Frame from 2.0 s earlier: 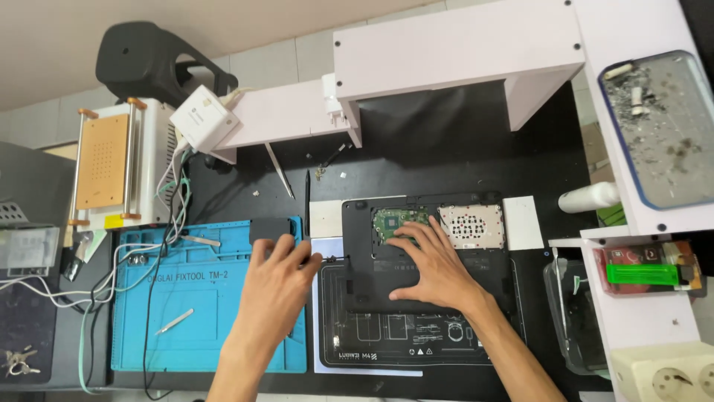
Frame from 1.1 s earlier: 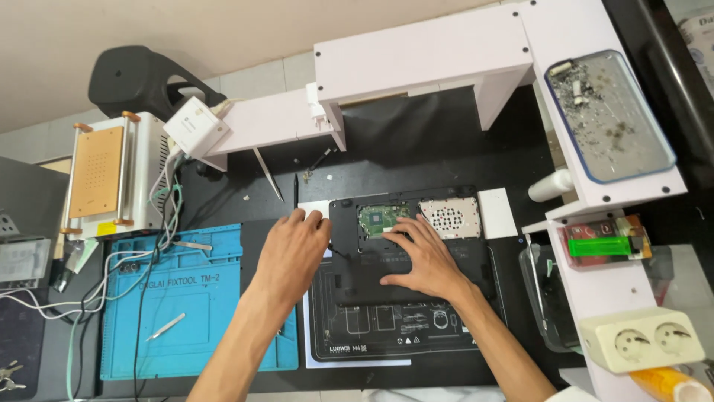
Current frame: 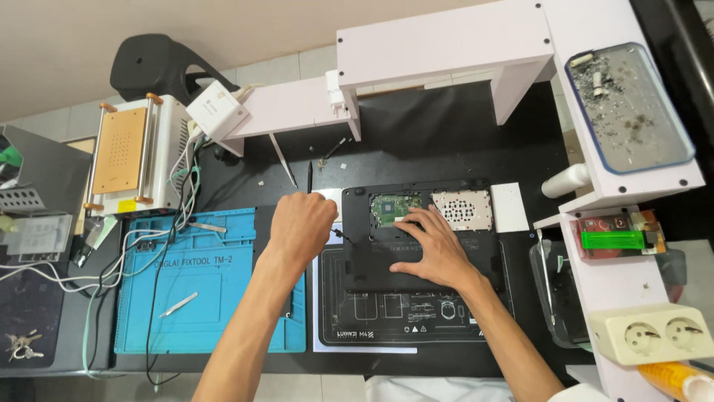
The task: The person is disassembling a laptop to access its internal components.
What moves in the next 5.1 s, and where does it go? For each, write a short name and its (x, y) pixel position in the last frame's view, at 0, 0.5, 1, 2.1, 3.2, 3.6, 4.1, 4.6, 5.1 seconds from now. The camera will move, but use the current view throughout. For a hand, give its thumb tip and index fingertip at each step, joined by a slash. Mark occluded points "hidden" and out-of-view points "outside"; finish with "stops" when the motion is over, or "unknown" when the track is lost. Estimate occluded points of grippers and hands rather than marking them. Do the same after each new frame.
left hand: (319, 218)/(319, 222) (326, 222)/(326, 226) (332, 228)/(322, 225) (318, 221)/(307, 223) (314, 233)/(326, 219) (318, 234)/(340, 219) (317, 224)/(324, 220) (324, 228)/(332, 220) (323, 222)/(305, 226)

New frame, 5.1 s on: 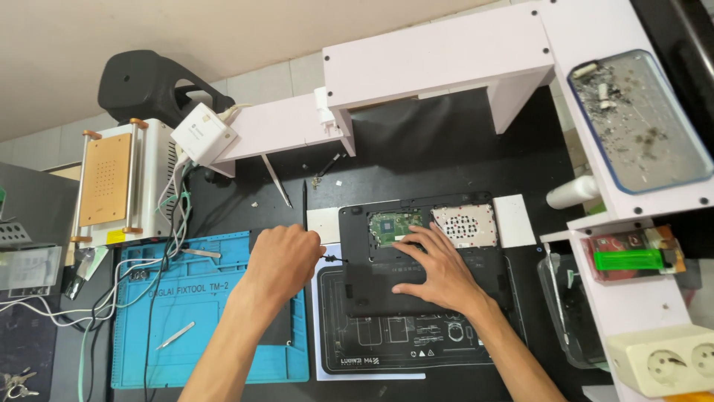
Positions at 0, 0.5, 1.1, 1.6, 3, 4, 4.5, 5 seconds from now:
black screwdriver: (321, 257) (293, 230) (316, 204) (330, 202) (331, 203) (358, 221) (377, 232) (385, 245)
left hand: (322, 251)/(303, 257) (283, 235)/(278, 235) (307, 205)/(304, 207) (313, 197)/(319, 196) (313, 197)/(316, 194) (346, 220)/(337, 218) (370, 230)/(357, 227) (381, 243)/(365, 240)
right hand: (395, 295)/(394, 247) (391, 288)/(392, 244) (381, 278)/(379, 232) (379, 278)/(378, 234) (381, 279)/(379, 237) (413, 251)/(412, 235) (438, 240)/(434, 236) (417, 260)/(417, 249)

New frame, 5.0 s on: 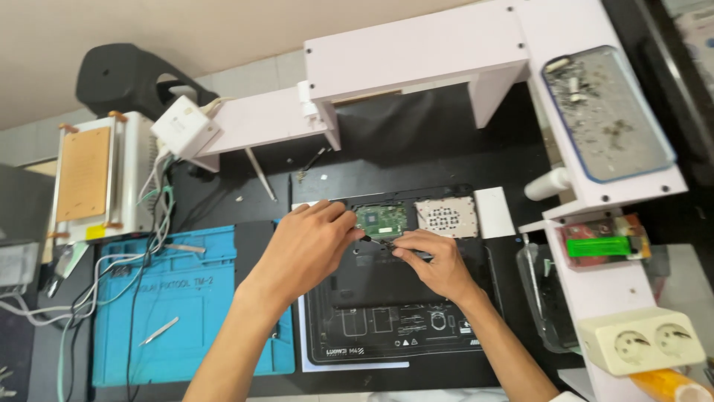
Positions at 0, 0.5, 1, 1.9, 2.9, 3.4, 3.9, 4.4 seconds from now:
black screwdriver: (363, 237) (291, 255) (302, 252) (313, 248) (283, 255) (315, 275) (356, 279) (336, 260)
left hand: (358, 235)/(343, 233) (287, 255)/(285, 249) (281, 263)/(297, 241) (283, 260)/(297, 235) (272, 259)/(260, 262) (300, 283)/(294, 281) (347, 283)/(344, 283) (322, 279)/(323, 284)
right hand: (396, 252)/(396, 242) (362, 299)/(353, 240) (378, 320)/(347, 244) (378, 317)/(348, 248) (373, 297)/(363, 247) (385, 265)/(381, 255) (395, 270)/(398, 261) (416, 259)/(428, 216)

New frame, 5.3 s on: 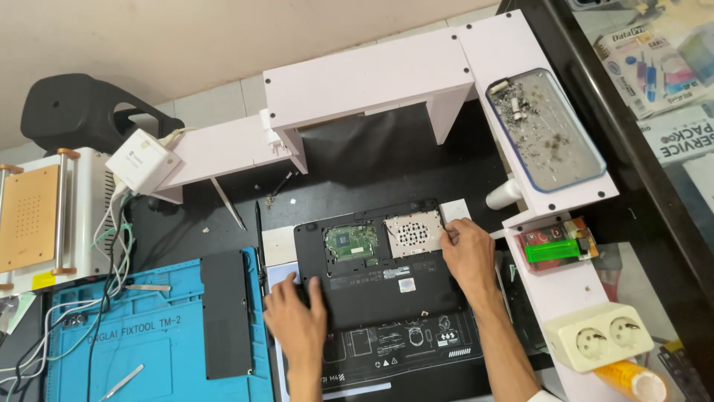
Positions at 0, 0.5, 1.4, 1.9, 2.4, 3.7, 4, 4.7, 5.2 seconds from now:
left hand: (313, 281)/(292, 275) (332, 271)/(295, 269) (332, 268)/(299, 268) (398, 270)/(367, 247) (399, 260)/(369, 245) (409, 212)/(399, 200) (408, 210)/(396, 202) (412, 213)/(396, 202) (407, 219)/(395, 203)
right hand: (443, 231)/(447, 232) (441, 230)/(447, 232) (438, 228)/(452, 223) (440, 223)/(451, 217) (439, 220)/(451, 227) (434, 213)/(447, 222) (432, 212)/(446, 224) (416, 222)/(445, 226) (410, 226)/(445, 224)

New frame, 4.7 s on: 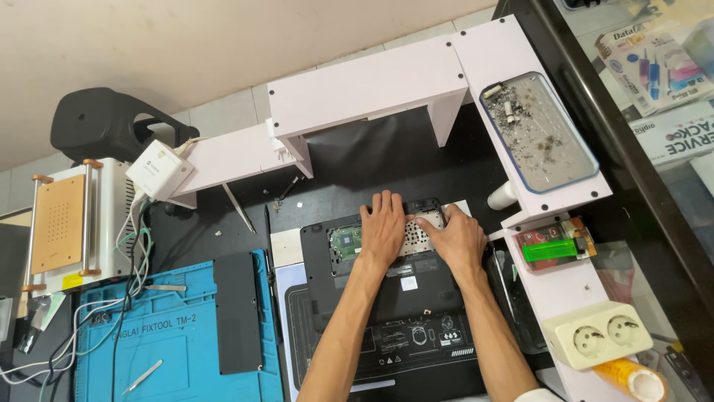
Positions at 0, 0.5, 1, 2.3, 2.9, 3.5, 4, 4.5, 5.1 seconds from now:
left hand: (413, 214)/(396, 203) (408, 219)/(396, 204) (409, 220)/(398, 204) (388, 337)/(369, 270) (330, 313)/(299, 304) (331, 287)/(303, 305) (332, 280)/(303, 299) stops
right hand: (416, 222)/(446, 226) (410, 227)/(446, 224) (410, 228)/(444, 222) (417, 239)/(446, 227) stops

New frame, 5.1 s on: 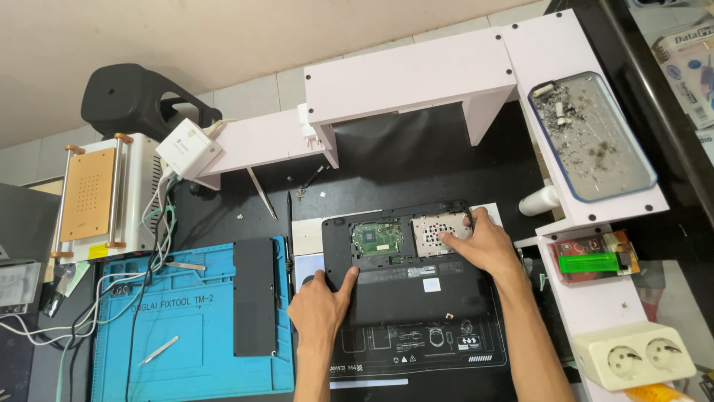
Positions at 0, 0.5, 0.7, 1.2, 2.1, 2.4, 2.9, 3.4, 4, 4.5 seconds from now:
black screwdriver: (276, 277) (277, 279) (276, 280) (283, 276) (353, 208) (367, 201) (395, 203) stops
left hand: (353, 271)/(322, 287) (290, 289)/(282, 293) (291, 300)/(280, 301) (290, 293)/(282, 301) (331, 218)/(342, 208) (350, 206)/(360, 193) (385, 190)/(387, 186) (380, 181)/(380, 178) (386, 183)/(385, 190) (385, 176)/(384, 183)

